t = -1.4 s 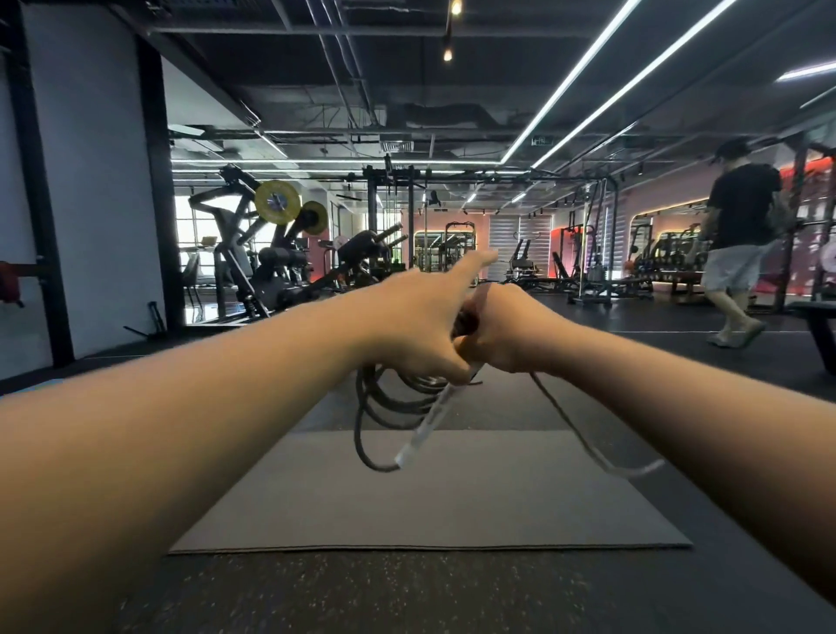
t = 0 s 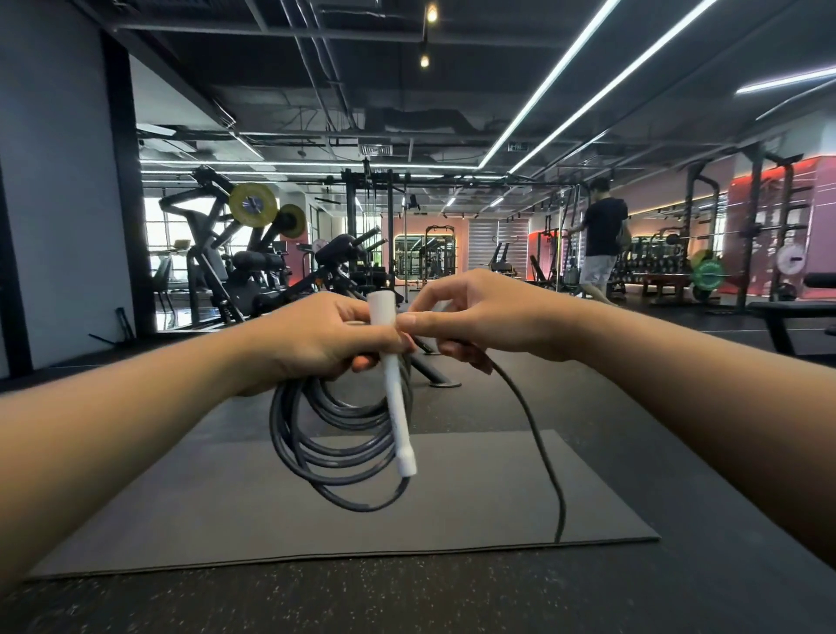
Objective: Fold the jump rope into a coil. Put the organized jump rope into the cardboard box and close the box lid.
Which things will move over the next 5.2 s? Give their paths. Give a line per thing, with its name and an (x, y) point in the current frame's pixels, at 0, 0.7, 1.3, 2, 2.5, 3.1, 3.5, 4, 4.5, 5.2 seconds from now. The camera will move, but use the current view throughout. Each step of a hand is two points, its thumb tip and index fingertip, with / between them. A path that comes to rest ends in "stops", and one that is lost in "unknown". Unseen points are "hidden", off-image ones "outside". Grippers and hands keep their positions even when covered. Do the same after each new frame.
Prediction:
grey jump rope with white handle: (342, 412) (357, 279) (382, 293) (361, 370) (353, 388) (320, 343) (103, 398) hidden hidden outside
left hand: (407, 335)/(406, 348) (293, 267)/(308, 298) (315, 309)/(265, 340) (372, 367)/(383, 350) (430, 350)/(373, 379) (323, 279)/(299, 326) (80, 332)/(106, 387) unknown
right hand: (408, 324)/(422, 340) (388, 294)/(345, 315) (386, 288)/(379, 324) (378, 351)/(383, 357) (411, 351)/(399, 367) (345, 348)/(351, 371) (136, 405)/(140, 422) outside outside outside

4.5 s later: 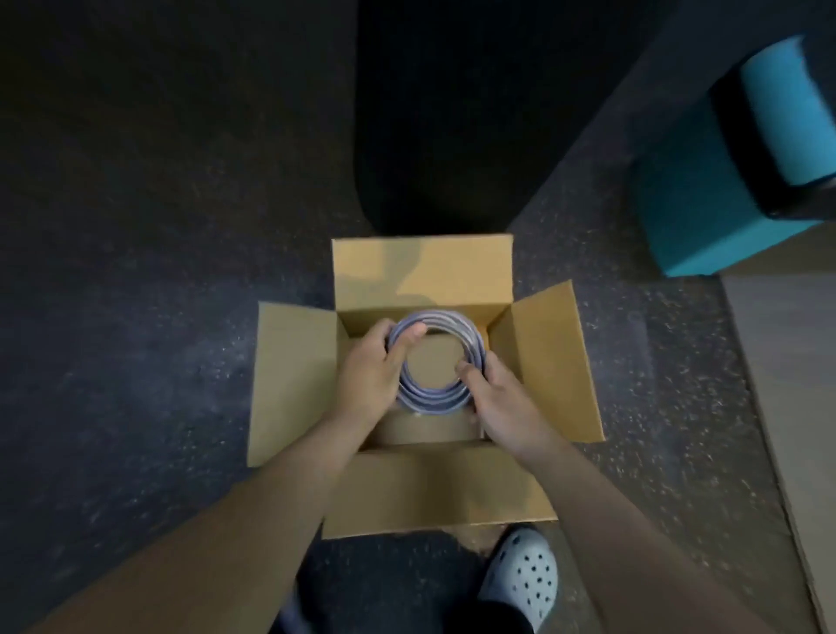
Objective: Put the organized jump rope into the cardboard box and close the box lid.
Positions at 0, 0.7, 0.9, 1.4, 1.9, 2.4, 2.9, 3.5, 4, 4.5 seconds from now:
grey jump rope with white handle: (435, 361) (417, 369) (419, 369) (416, 358) (416, 358) (416, 358) (416, 358) hidden hidden hidden
brown cardboard box: (426, 382) (426, 382) (426, 382) (426, 382) (431, 378) (435, 382) (434, 381) (432, 362) (434, 379) (435, 381)
left hand: (422, 322)/(411, 350) (404, 358)/(394, 354) (405, 364)/(393, 353) (386, 336)/(353, 312) (315, 343)/(272, 335) (393, 397)/(394, 345) (443, 447)/(425, 364) (432, 413)/(434, 341) (413, 389)/(420, 349) (414, 390)/(422, 359)
right hand: (459, 359)/(449, 368) (432, 369)/(439, 353) (431, 371)/(449, 348) (445, 350)/(462, 325) (499, 350)/(539, 301) (460, 396)/(453, 355) (446, 353)/(444, 312) (417, 288)/(426, 256) (449, 387)/(435, 350) (447, 387)/(436, 357)

